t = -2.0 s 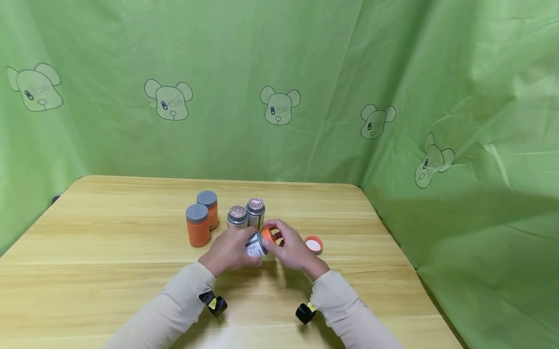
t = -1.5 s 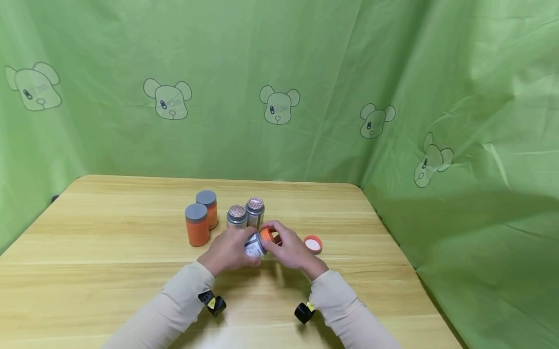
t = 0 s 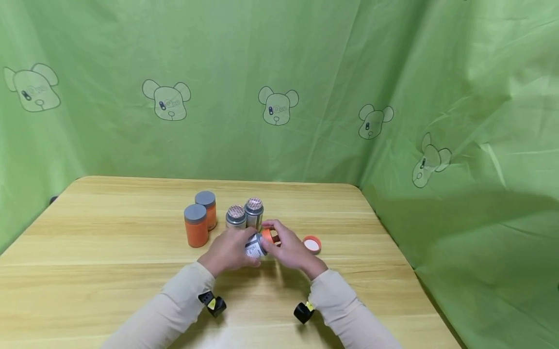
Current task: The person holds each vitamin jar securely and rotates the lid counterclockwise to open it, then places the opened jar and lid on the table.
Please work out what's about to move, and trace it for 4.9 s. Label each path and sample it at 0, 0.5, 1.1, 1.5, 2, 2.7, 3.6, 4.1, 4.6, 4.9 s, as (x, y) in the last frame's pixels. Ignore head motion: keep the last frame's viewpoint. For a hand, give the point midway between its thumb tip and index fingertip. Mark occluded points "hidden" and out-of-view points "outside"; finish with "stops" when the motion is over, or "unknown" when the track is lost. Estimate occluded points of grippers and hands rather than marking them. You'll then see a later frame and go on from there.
silver vitamin jar: (253, 247) (252, 247) (250, 246) (247, 245) (240, 242) (233, 241) (236, 238) stops
orange lid: (267, 237) (266, 237) (270, 237) (281, 235) (309, 231) (327, 237) (329, 243) (329, 244) (326, 243) (324, 243)
left hand: (272, 249) (272, 249) (270, 248) (265, 244) (259, 241) (253, 238) (254, 230) stops
right hand: (275, 230) (274, 234) (277, 234) (287, 230) (319, 228) (341, 239) (339, 242) stops

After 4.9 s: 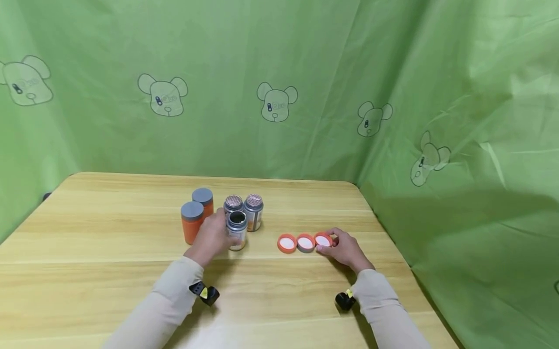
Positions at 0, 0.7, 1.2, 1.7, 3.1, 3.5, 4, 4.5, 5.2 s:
orange vitamin jar: (191, 229) (191, 229) (195, 229) (209, 234) (250, 253) stops
gray lid with orange interior: (192, 209) (192, 209) (192, 210) (217, 215) (264, 240) stops
left hand: (249, 227) (210, 209) (211, 222) (230, 226) (271, 251) stops
right hand: (334, 240) (333, 235) (337, 228) (322, 223) (275, 239) stops

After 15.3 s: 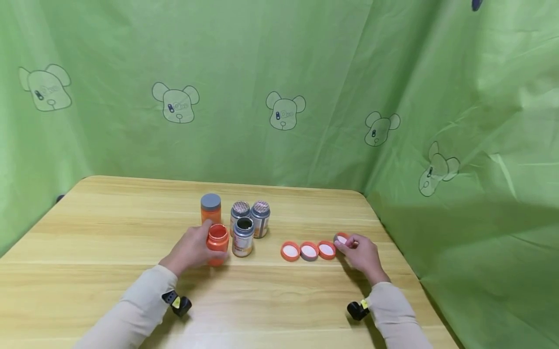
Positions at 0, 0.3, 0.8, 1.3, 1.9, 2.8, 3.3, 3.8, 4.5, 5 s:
orange vitamin jar: (211, 215) (211, 215) (211, 215) (211, 215) (211, 215) (206, 215) (210, 210) (219, 213) (248, 255) (255, 264)
gray lid: (211, 201) (211, 201) (211, 201) (211, 201) (211, 201) (207, 198) (212, 188) (225, 191) (265, 236) (273, 250)
left hand: (237, 240) (237, 241) (239, 233) (236, 234) (214, 213) (221, 207) (227, 197) (241, 200) (277, 244) (283, 260)
right hand: (353, 244) (356, 250) (352, 249) (352, 249) (350, 237) (325, 236) (319, 237) (315, 235) (302, 230) (281, 245)

